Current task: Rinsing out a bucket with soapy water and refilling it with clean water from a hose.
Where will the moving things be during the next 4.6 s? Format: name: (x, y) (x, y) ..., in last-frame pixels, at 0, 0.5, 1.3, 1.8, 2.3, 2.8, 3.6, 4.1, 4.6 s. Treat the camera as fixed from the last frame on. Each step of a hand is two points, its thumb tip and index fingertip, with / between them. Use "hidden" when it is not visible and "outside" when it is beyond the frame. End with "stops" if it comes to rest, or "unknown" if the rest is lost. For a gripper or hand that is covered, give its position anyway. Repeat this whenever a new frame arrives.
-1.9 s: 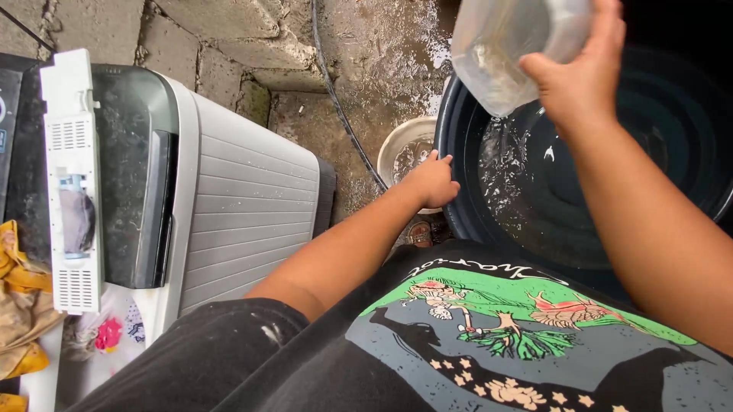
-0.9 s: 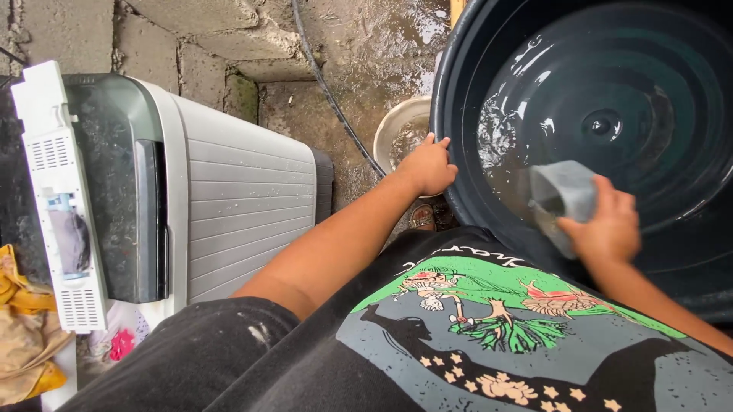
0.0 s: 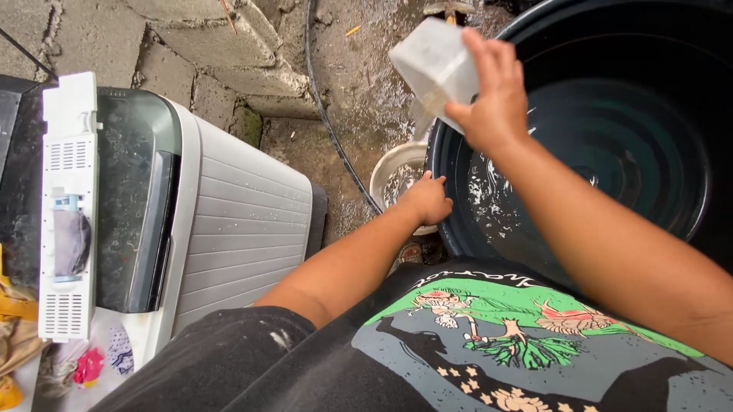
clear plastic container: (438, 69) (603, 225) (519, 121) (466, 78) (436, 50) (486, 58) (623, 159) (556, 244) (525, 135)
large dark plastic basin: (596, 154) (581, 173) (586, 182) (621, 177) stops
black garden hose: (325, 120) (325, 120) (325, 120) (325, 120) (325, 120) (334, 104) (306, 88) (298, 91) (215, 156)
left hand: (448, 202)/(439, 194) (447, 199)/(437, 196) (449, 201)/(444, 198) (393, 183)/(378, 192) (412, 200)/(417, 214) (390, 211)/(385, 221) (376, 208)/(379, 221) (370, 193)/(383, 205) (353, 158)/(362, 173)
right hand: (454, 105)/(471, 31) (600, 242)/(638, 192) (534, 155)/(560, 133) (484, 100)/(516, 39) (470, 106)/(479, 37) (510, 102)/(562, 36) (634, 210)/(710, 181) (567, 250)/(590, 212) (554, 157)/(590, 122)

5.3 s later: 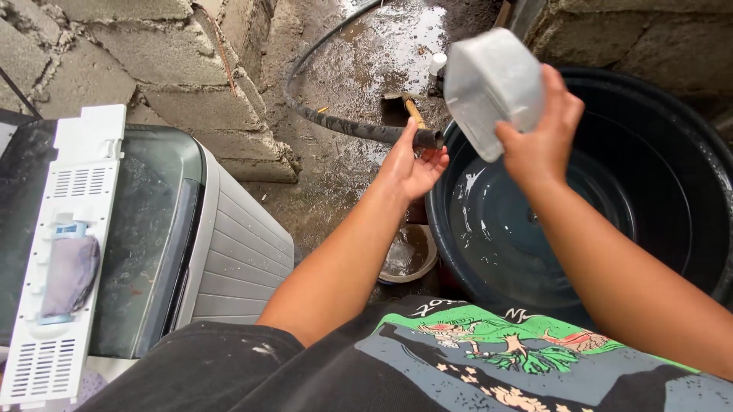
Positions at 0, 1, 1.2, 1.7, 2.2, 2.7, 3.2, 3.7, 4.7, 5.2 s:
clear plastic container: (493, 92) outside outside outside outside outside hidden hidden hidden hidden
large dark plastic basin: (578, 206) (578, 206) (578, 206) (547, 189) (547, 184) (541, 185) (560, 190) (578, 201) stops
black garden hose: (295, 106) (424, 104) (439, 89) (443, 68) (450, 66) (446, 73) (466, 83) (454, 83) (436, 78) (445, 73)
left hand: (410, 121)/(432, 138) (464, 140)/(466, 153) (469, 149)/(471, 161) (498, 140)/(501, 149) (498, 138)/(502, 147) (484, 139)/(488, 147) (483, 143)/(486, 152) (486, 120)/(489, 129) (484, 124)/(488, 132) (491, 133)/(493, 141)
right hand: (503, 129)/(546, 70) outside/(695, 409) (648, 333)/(628, 332) (583, 293)/(581, 301) (592, 294)/(585, 298) (589, 290)/(584, 295) (591, 295)/(579, 288) (626, 321)/(613, 310) (629, 299)/(630, 291) (623, 299)/(628, 292)

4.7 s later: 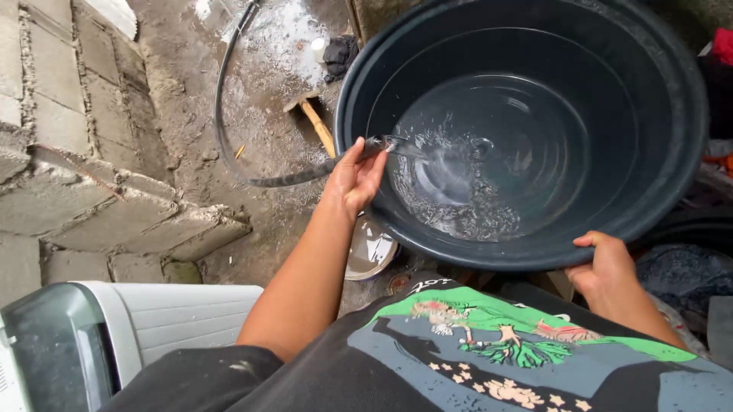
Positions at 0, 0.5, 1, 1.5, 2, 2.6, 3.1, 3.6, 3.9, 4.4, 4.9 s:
large dark plastic basin: (515, 132) (512, 135) (513, 135) (517, 136) (517, 134) (518, 135) (519, 135) (521, 136) (516, 130) (498, 121) (490, 115)
black garden hose: (233, 172) (231, 167) (252, 160) (254, 154) (268, 157) (266, 157) (266, 154) (263, 153) (253, 153) (218, 159) (213, 162)
left hand: (362, 135)/(371, 139) (374, 140)/(381, 145) (393, 148)/(401, 152) (396, 148)/(405, 153) (401, 153)/(409, 158) (405, 151)/(414, 156) (405, 149)/(415, 154) (395, 147)/(405, 152) (376, 137)/(386, 142) (350, 136)/(358, 141) (346, 138)/(355, 143)
right hand: (584, 234)/(584, 221) (577, 238)/(582, 225) (571, 239)/(567, 230) (569, 238)/(565, 226) (568, 242)/(558, 227) (564, 245)/(553, 230) (561, 247)/(552, 230) (563, 246)/(555, 233) (566, 241)/(563, 231) (585, 205)/(591, 190) (572, 184)/(585, 171)

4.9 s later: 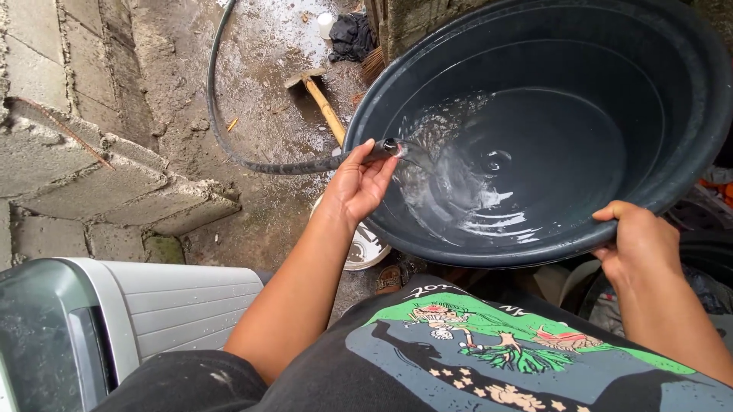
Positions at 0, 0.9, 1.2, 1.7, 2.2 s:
large dark plastic basin: (529, 135) (545, 139) (539, 134) (528, 132) (527, 137)
black garden hose: (229, 153) (236, 144) (250, 125) (287, 114) (281, 150)
left hand: (370, 140)/(379, 146) (387, 138)/(395, 144) (421, 95)/(431, 99) (562, 84)/(573, 90) (457, 152)/(467, 155)
right hand: (599, 212)/(613, 200) (612, 198)/(635, 186) (611, 213)/(626, 192) (591, 209)/(606, 193) (592, 210)/(607, 191)

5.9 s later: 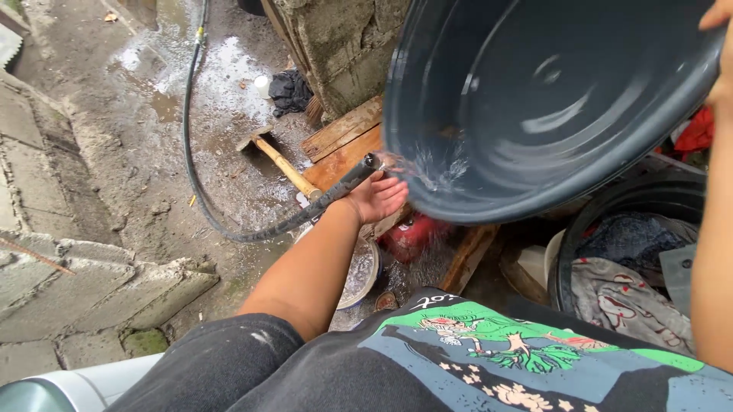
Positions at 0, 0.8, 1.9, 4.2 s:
large dark plastic basin: (550, 74) (456, 156) (551, 93) (573, 80)
black garden hose: (208, 217) (223, 228) (202, 227) (205, 221)
left hand: (379, 172)/(397, 180) (384, 210)/(393, 218) (374, 182)/(386, 186) (366, 169)/(377, 170)
right hand: (719, 64)/(721, 41) (521, 248)/(514, 249) (678, 102)/(700, 100) outside

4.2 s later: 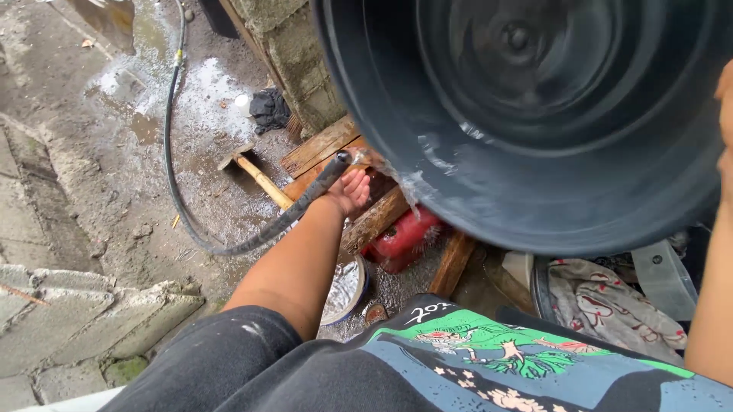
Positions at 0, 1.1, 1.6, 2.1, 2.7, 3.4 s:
large dark plastic basin: (527, 74) (414, 171) (412, 170) (402, 166) (408, 167) (410, 164)
black garden hose: (189, 229) (197, 249) (208, 215) (161, 188) (167, 203) (183, 223)
left hand: (345, 170)/(356, 170) (308, 261)/(322, 262) (299, 219)/(260, 221) (222, 161)/(214, 164) (271, 186)/(225, 169) (307, 235)/(277, 225)
right hand: outside (500, 246)/(495, 242) (501, 240)/(498, 238) (510, 237)/(518, 232) (508, 236)/(503, 231) (496, 236)/(492, 234)

